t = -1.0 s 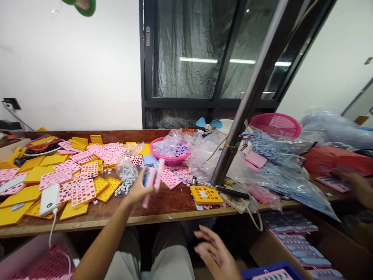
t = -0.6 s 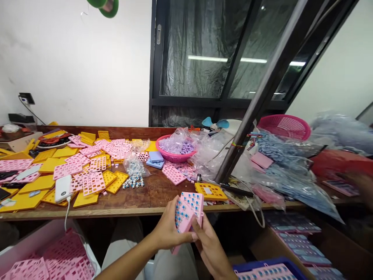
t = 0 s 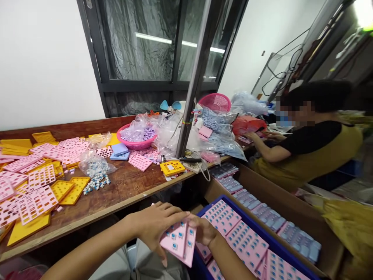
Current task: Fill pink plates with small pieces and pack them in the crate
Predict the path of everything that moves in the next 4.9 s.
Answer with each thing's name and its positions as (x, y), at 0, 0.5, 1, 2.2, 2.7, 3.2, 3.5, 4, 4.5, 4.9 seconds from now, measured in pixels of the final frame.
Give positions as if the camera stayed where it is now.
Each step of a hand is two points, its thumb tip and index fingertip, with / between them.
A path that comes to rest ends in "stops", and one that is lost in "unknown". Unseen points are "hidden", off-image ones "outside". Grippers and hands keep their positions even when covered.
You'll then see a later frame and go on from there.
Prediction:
stack of pink plates filled with blue pieces: (178, 237) (206, 248) outside hidden hidden hidden hidden hidden hidden hidden
pink plate with empty holes: (140, 160) (140, 160) (140, 160) (140, 160) (136, 164) (124, 188) (126, 188) (127, 183) (123, 175) (121, 178)
left hand: (171, 262)/(191, 213) outside/(208, 225) (161, 219)/(160, 196) (91, 194)/(89, 188) (89, 195)/(94, 188) (91, 190)/(93, 187) (91, 188)/(94, 187) (118, 189)/(123, 187) (110, 172)/(115, 168) (110, 175)/(112, 172)
right hand: (188, 224)/(176, 220) (208, 262)/(203, 235) outside (213, 218)/(215, 211) (129, 176)/(132, 172) (115, 181)/(118, 177) (108, 181)/(107, 180) (119, 173)/(119, 174) (122, 169)/(116, 169) (117, 173)/(112, 171)

